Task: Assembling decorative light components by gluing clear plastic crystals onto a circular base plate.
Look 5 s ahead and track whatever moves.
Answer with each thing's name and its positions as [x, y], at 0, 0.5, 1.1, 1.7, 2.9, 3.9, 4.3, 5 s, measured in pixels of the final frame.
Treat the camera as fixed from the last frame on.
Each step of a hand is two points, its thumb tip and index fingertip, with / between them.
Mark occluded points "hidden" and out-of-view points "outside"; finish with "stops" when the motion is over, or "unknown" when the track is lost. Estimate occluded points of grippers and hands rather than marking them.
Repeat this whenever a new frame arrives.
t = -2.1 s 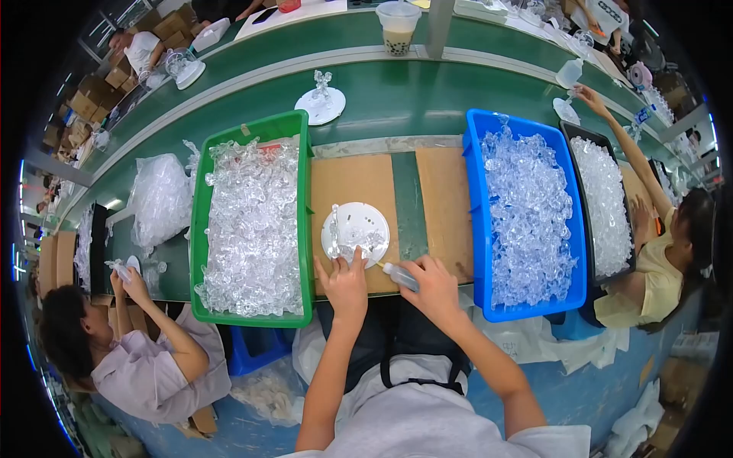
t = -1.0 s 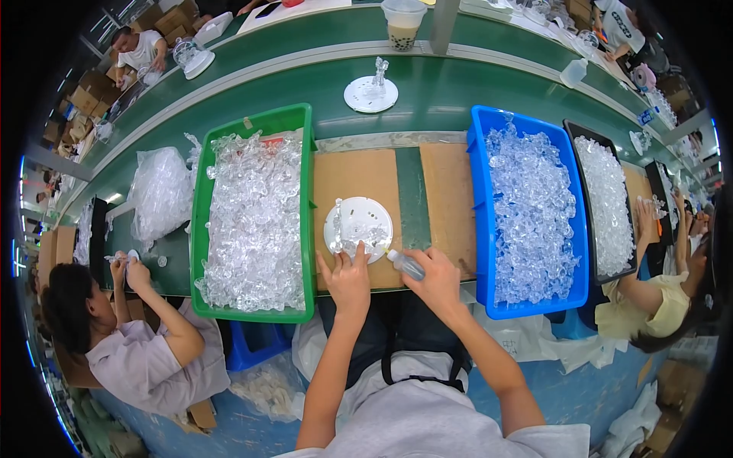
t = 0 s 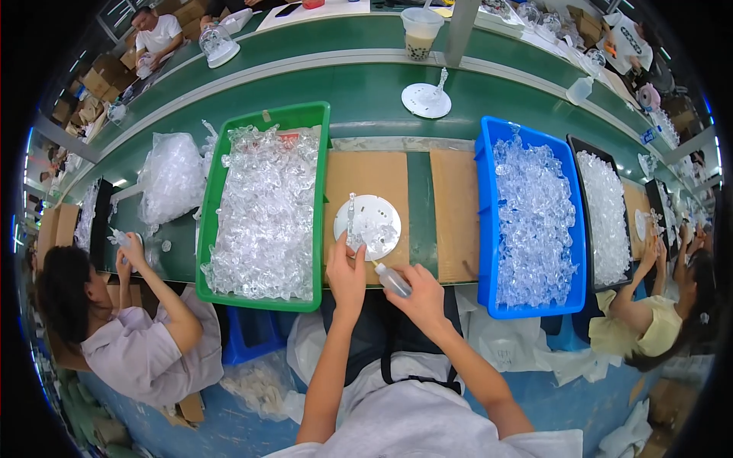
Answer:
small clear glue bottle: [393, 281] [388, 276] [421, 264] [438, 231] [451, 214] stops
left hand: [360, 247]/[353, 237] [360, 243]/[351, 234] [359, 247]/[352, 234] [359, 250]/[353, 241] [370, 292]/[368, 276] [374, 287]/[372, 269] [372, 288]/[369, 271] [346, 229]/[329, 209]
right hand: [389, 290]/[398, 271] [385, 284]/[392, 268] [415, 273]/[423, 254] [428, 241]/[443, 226] [395, 123]/[388, 121] [366, 207]/[358, 210] [358, 218]/[357, 219] [389, 182]/[371, 176]

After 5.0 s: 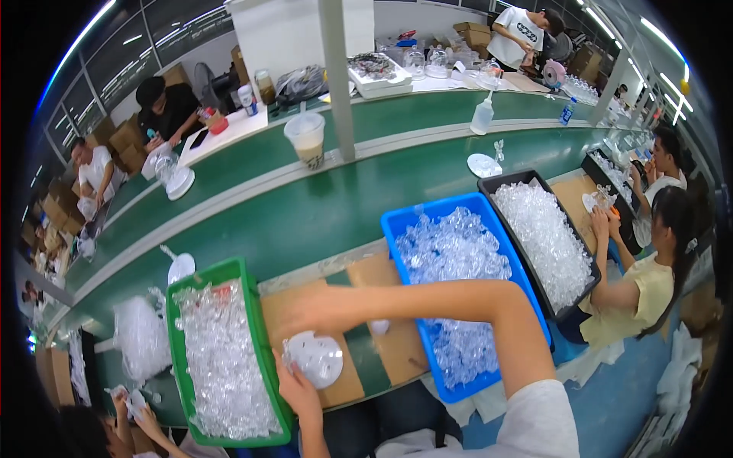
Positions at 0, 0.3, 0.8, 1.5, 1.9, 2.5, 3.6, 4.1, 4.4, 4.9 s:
round base plate with clear ornament: [313, 358] [311, 360] [312, 370] [317, 357] [317, 357] [325, 356] [325, 375] stops
round base plate with clear ornament: [484, 166] [484, 166] [492, 161] [322, 273] [316, 299] [322, 294] stops
round base plate with clear ornament: [181, 270] [181, 270] [181, 270] [181, 270] [181, 270] [181, 270] [181, 270] [181, 270] [327, 218] [360, 275]
left hand: [296, 363]/[276, 349] [286, 374]/[276, 363] [291, 389]/[283, 380] [316, 388]/[293, 376] [337, 380]/[296, 374] [335, 379]/[301, 368] [323, 385]/[288, 370] [320, 379]/[318, 369] [316, 384]/[316, 375] [320, 376]/[317, 366]
right hand: [313, 319]/[294, 320] [490, 144]/[489, 137] [509, 151]/[507, 148] [348, 243]/[334, 241] [343, 294]/[325, 291] [322, 331]/[317, 326] [361, 368]/[358, 348] [318, 209]/[325, 184] [333, 193]/[335, 187] [371, 247]/[362, 237]

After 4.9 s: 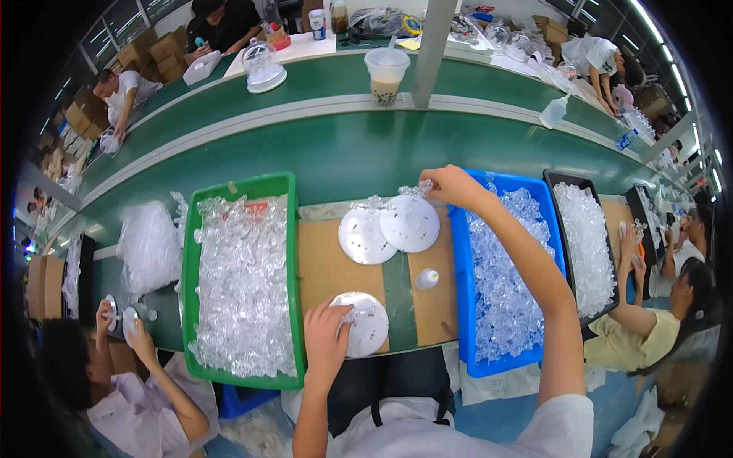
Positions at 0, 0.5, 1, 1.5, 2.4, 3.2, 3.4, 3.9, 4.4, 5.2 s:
round base plate with clear ornament: [356, 324] [358, 335] [349, 338] [447, 128] [458, 172] stops
round base plate with clear ornament: [368, 234] [368, 234] [368, 234] [368, 234] [372, 274] [353, 297] stops
clear plastic crystal figure: hidden hidden hidden hidden hidden [259, 269] [264, 293] [383, 314] [356, 312] [353, 312]
left hand: [347, 321]/[347, 309] [346, 337]/[337, 322] [346, 369]/[319, 348] [348, 264]/[331, 243] [361, 265]/[353, 260] [262, 283]/[266, 270] [278, 302]/[276, 290] [364, 345]/[352, 330] [374, 343]/[364, 323] [380, 343]/[369, 322]
right hand: [429, 198]/[422, 185] [404, 312]/[390, 287] [378, 309]/[375, 297] [473, 125]/[468, 120] [425, 203]/[413, 185] [428, 285]/[398, 262] [427, 339]/[406, 318] [380, 319]/[375, 304] [365, 313]/[368, 302] [356, 318]/[361, 305]

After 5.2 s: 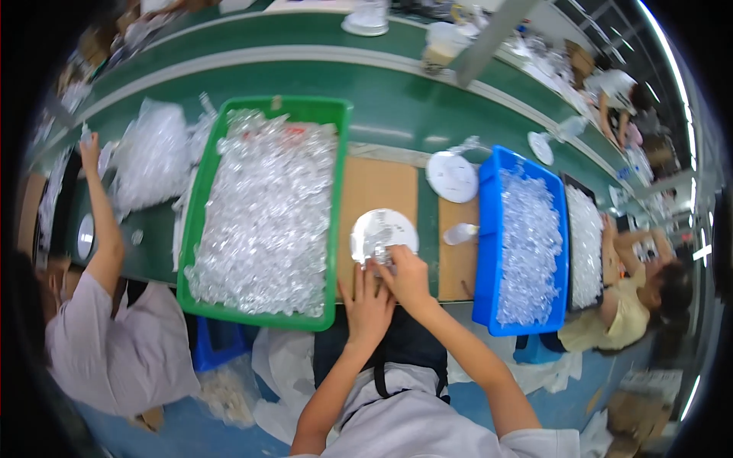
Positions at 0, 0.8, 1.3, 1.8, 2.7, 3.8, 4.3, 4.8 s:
small clear glue bottle: [460, 234] [460, 234] [460, 234] [460, 234] [460, 234] [432, 278] [423, 278] [423, 275]
small clear plastic crystal: hidden [529, 232] [409, 248] [403, 248] [400, 246] stops
left hand: [391, 298]/[385, 273] [378, 297]/[375, 272] [382, 301]/[385, 286] [384, 290]/[387, 272] [383, 288]/[384, 272] [381, 269]/[382, 252] stops
right hand: [377, 265]/[384, 252] [522, 237]/[522, 226] [410, 254]/[409, 242] [400, 254]/[401, 244] [401, 252]/[400, 243] [421, 287]/[433, 270] [415, 286]/[421, 269] [414, 285]/[422, 268]

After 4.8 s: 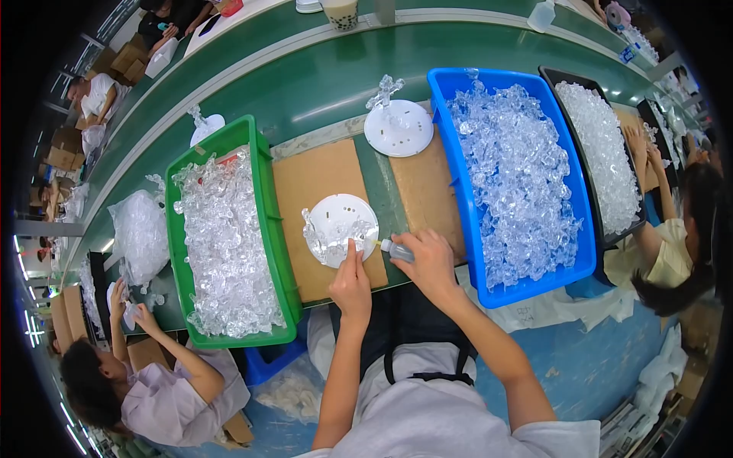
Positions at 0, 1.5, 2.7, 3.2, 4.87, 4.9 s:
small clear glue bottle: [399, 251] [385, 280] [389, 257] [406, 211] stops
round base plate with clear ornament: [207, 131] [207, 131] [207, 131] [207, 131] [320, 224] [319, 224]
left hand: [358, 256]/[351, 239] [335, 258]/[321, 243] [339, 254]/[334, 243] [341, 259]/[331, 244] [352, 270]/[338, 252] [354, 270]/[340, 250]
right hand: [397, 261]/[398, 241] [379, 286]/[388, 270] [383, 261]/[399, 243] [419, 235]/[442, 202] [327, 188]/[311, 183] [321, 194]/[304, 188]

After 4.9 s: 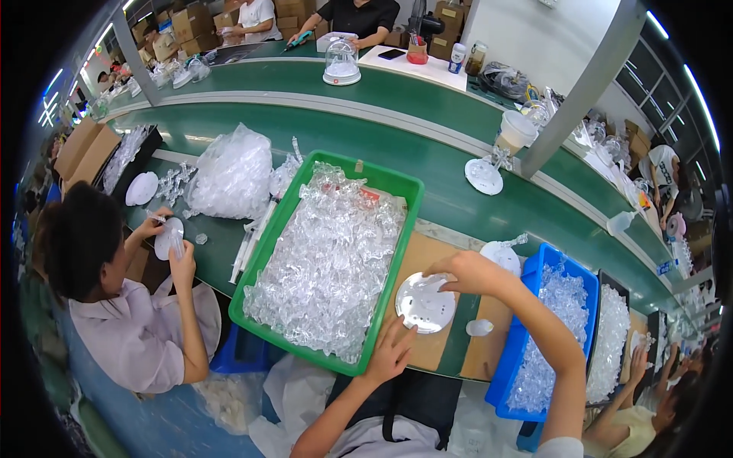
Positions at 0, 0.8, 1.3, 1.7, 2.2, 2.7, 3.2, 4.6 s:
round base plate with clear ornament: [425, 302] [419, 327] stops
clear plastic crystal figure: hidden [407, 287] [409, 339] [410, 340] [405, 338] [400, 331] stops
small clear plastic crystal: hidden hidden hidden hidden hidden [539, 352] [454, 369] [422, 339]
left hand: [409, 346]/[412, 327] [416, 371]/[418, 358] [399, 371]/[406, 355] [398, 371]/[407, 355] [403, 373]/[408, 354] [403, 367]/[409, 347] [412, 375]/[412, 353] [406, 357]/[411, 345]
right hand: [442, 283]/[432, 270] [413, 292]/[413, 277] [406, 345]/[415, 339] [408, 344]/[418, 339] [403, 343]/[413, 341] [535, 355]/[543, 342] [477, 361]/[458, 354] [432, 345]/[427, 337]

